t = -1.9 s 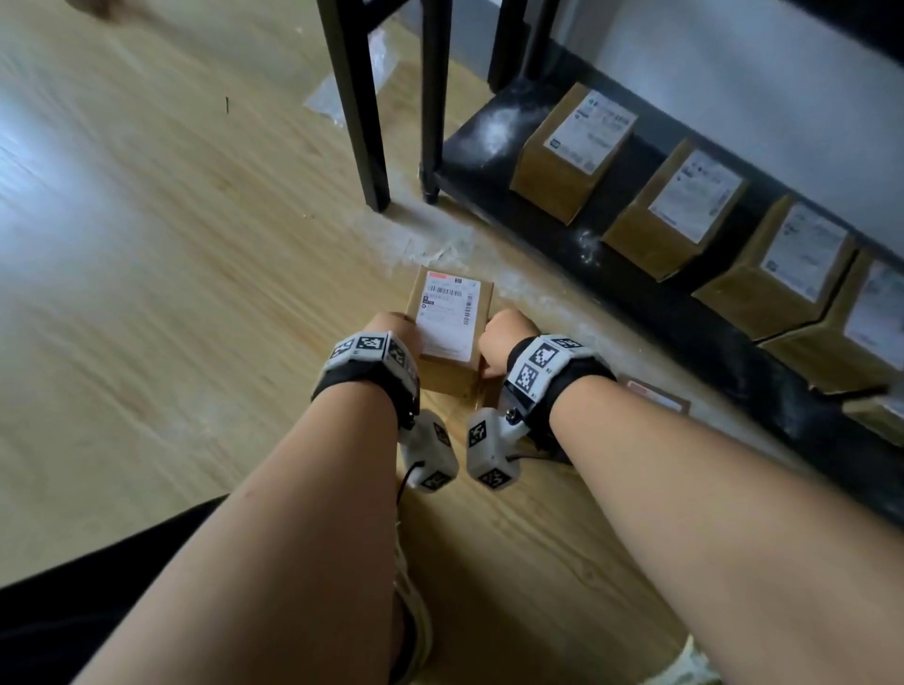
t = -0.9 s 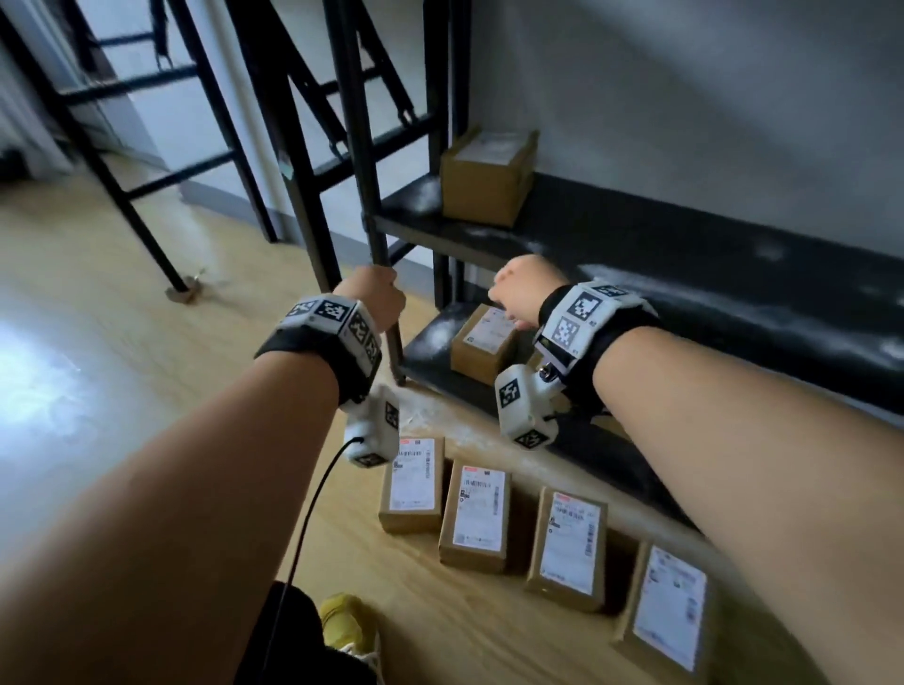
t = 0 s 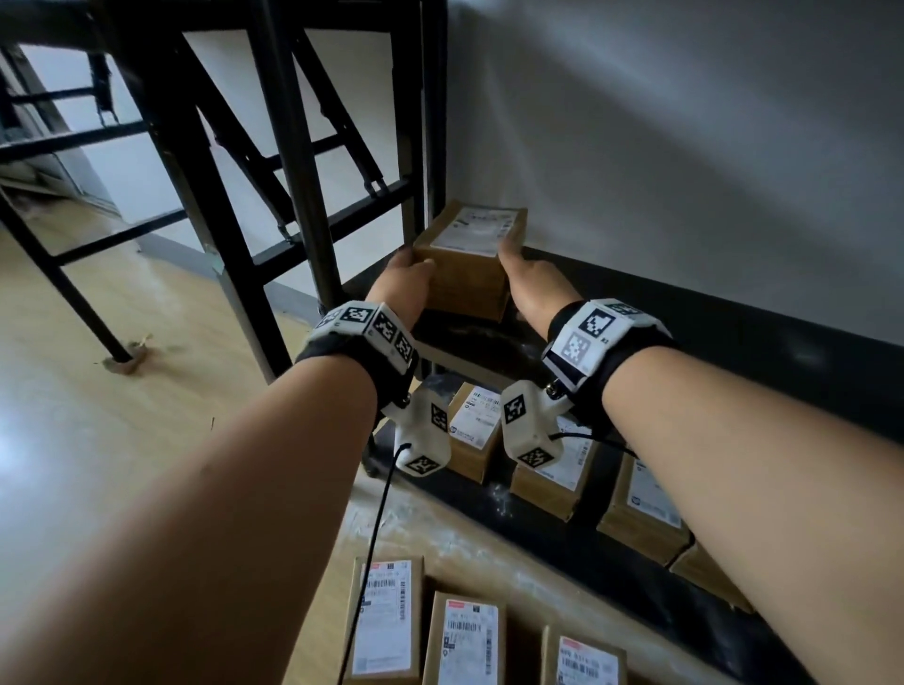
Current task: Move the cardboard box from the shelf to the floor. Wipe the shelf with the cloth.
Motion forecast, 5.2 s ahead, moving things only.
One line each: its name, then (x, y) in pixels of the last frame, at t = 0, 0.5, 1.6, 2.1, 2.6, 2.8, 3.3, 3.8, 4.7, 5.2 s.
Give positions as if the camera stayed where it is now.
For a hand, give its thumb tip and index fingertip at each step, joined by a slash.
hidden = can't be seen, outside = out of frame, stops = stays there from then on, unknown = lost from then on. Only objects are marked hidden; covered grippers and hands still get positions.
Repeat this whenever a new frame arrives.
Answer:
cardboard box with taped white label: (472, 257) (446, 246) (260, 578) (284, 604) (265, 675) stops
small crumpled grey cloth: hidden hidden hidden hidden hidden hidden outside outside outside (672, 47)
left hand: (438, 262)/(430, 259) (406, 239)/(384, 273) unknown
right hand: (510, 240)/(509, 274) (478, 235)/(489, 270) (280, 606)/(288, 604) (318, 611)/(324, 609) (355, 558)/(359, 547) (379, 506)/(382, 506) (386, 210)/(381, 184) outside outside (712, 82)/(654, 49)

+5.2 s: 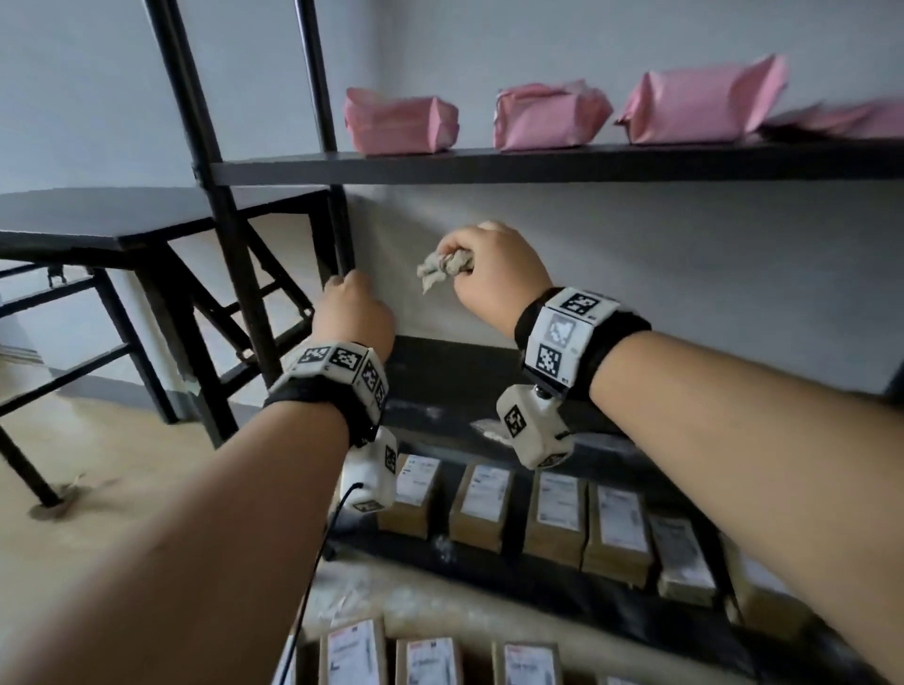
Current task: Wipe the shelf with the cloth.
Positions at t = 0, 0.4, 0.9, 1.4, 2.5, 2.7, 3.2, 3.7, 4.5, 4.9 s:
small crumpled grey cloth: (444, 267) (624, 389) (809, 486) outside outside outside (896, 449) outside outside outside
left hand: (366, 302)/(367, 280) (534, 382)/(532, 355) (698, 460)/(697, 424) (827, 478)/(826, 441) (860, 470)/(847, 450) (851, 468)/(838, 466) (847, 450)/(831, 453) (844, 428)/(829, 427) (865, 461)/(850, 444) (827, 459)/(808, 447)
right hand: (466, 276)/(442, 262) (630, 374)/(630, 396) (838, 473)/(803, 454) outside outside outside outside outside outside outside

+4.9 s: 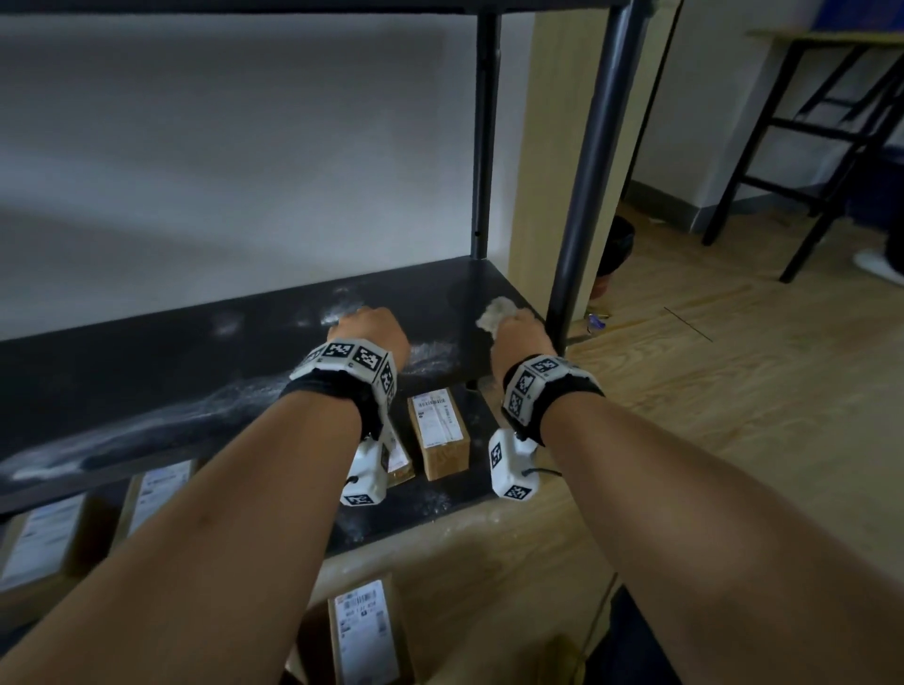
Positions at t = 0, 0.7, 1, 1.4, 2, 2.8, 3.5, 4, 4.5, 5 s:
small crumpled grey cloth: (496, 315) (382, 355) (432, 327) (401, 317) (372, 315) (359, 303) (344, 273) (328, 309) (336, 363) (351, 323)
left hand: (383, 341)/(380, 331) (319, 363)/(306, 354) (318, 361)/(310, 360) (310, 347)/(311, 340) (327, 311)/(321, 323) (322, 297)/(319, 307) (288, 299)/(289, 309) (275, 307)/(272, 314) (280, 344)/(280, 349) (289, 352)/(290, 356)
right hand: (500, 341)/(501, 320) (402, 347)/(405, 363) (448, 353)/(440, 332) (422, 323)/(423, 327) (382, 311)/(391, 321) (365, 293)/(359, 291) (355, 281)/(356, 275) (330, 312)/(337, 313) (353, 339)/(338, 354) (355, 320)/(370, 333)

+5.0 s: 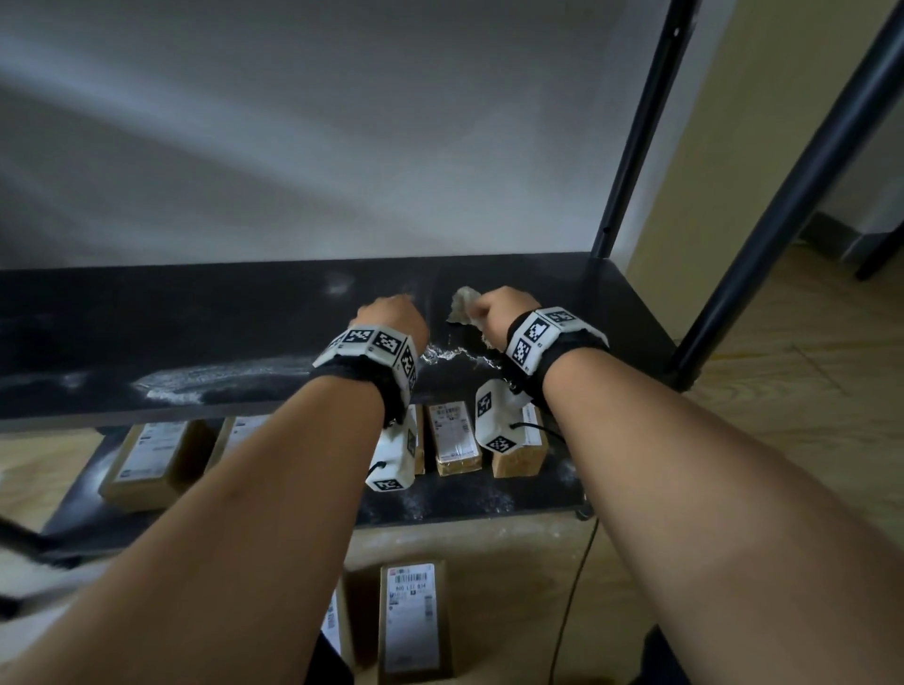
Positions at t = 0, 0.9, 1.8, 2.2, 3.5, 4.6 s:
small crumpled grey cloth: (465, 306) (473, 351) (471, 302) (416, 326) (368, 341) (430, 276)
left hand: (401, 326)/(399, 329) (373, 352)/(366, 344) (383, 326)/(383, 314) (364, 328)/(365, 308) (287, 341)/(293, 327) (317, 285)/(307, 274)
right hand: (471, 305)/(481, 320) (490, 348)/(499, 358) (467, 290)/(484, 292) (424, 315)/(427, 309) (375, 325)/(391, 333) (431, 260)/(444, 269)

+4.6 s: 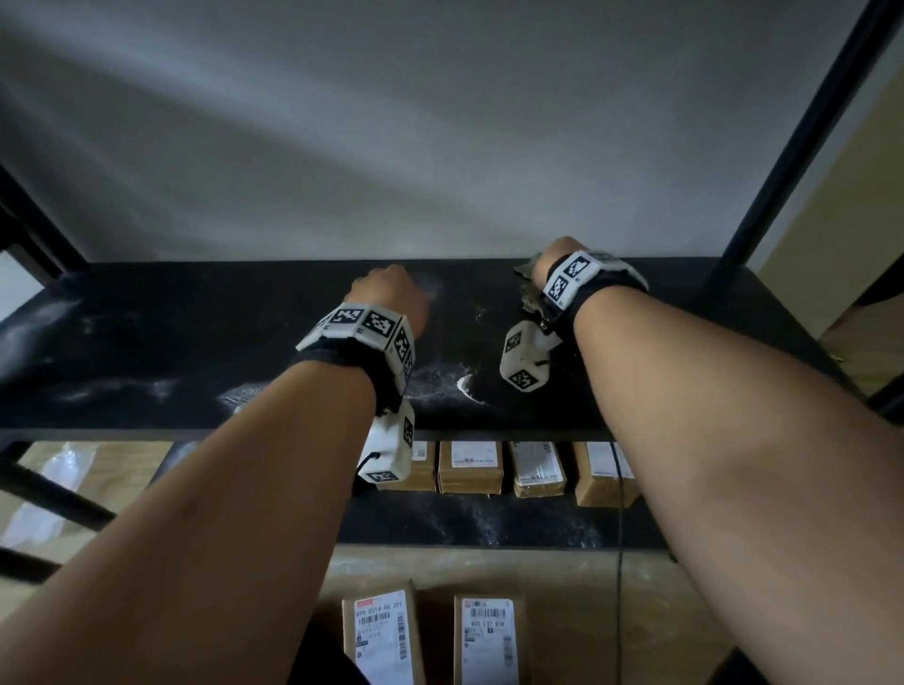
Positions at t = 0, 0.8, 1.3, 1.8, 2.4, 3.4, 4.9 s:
small crumpled grey cloth: (530, 282) (420, 279) (435, 349) (480, 284) (438, 379) (419, 380) (380, 323)
left hand: (411, 294)/(398, 279) (368, 294)/(365, 277) (374, 326)/(372, 305) (371, 324)/(371, 302) (371, 358)/(368, 333) (307, 391)/(306, 374) (240, 368)/(245, 339)
right hand: (534, 265)/(546, 274) (428, 279)/(433, 276) (434, 342)/(445, 333) (479, 275)/(503, 300) (439, 368)/(464, 356) (431, 364)/(443, 378) (377, 327)/(394, 317)

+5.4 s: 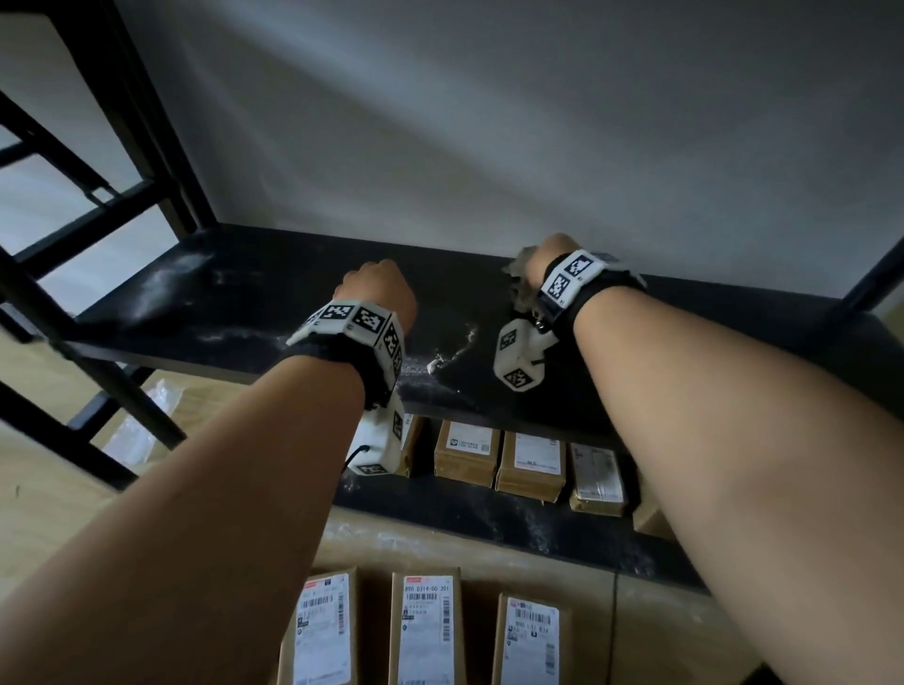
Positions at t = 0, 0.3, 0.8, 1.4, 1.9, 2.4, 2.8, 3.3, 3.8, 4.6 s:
small crumpled grey cloth: (521, 277) (489, 262) (461, 293) (475, 335) (402, 342) (411, 349) (381, 364) (362, 324) (394, 300) (397, 258)
left hand: (388, 294)/(386, 274) (389, 287)/(389, 275) (393, 295)/(393, 277) (352, 343)/(357, 332) (310, 360)/(308, 340) (280, 374)/(283, 349) (275, 363)/(279, 336) (260, 339)/(267, 314) (289, 313)/(293, 288) (301, 290)/(304, 273)
right hand: (516, 267)/(529, 262) (484, 275)/(495, 255) (452, 302)/(469, 296) (490, 332)/(509, 338) (412, 342)/(432, 343) (425, 330)/(443, 338) (399, 357)/(413, 353) (375, 307)/(391, 315) (389, 297)/(417, 298) (408, 256)/(416, 251)

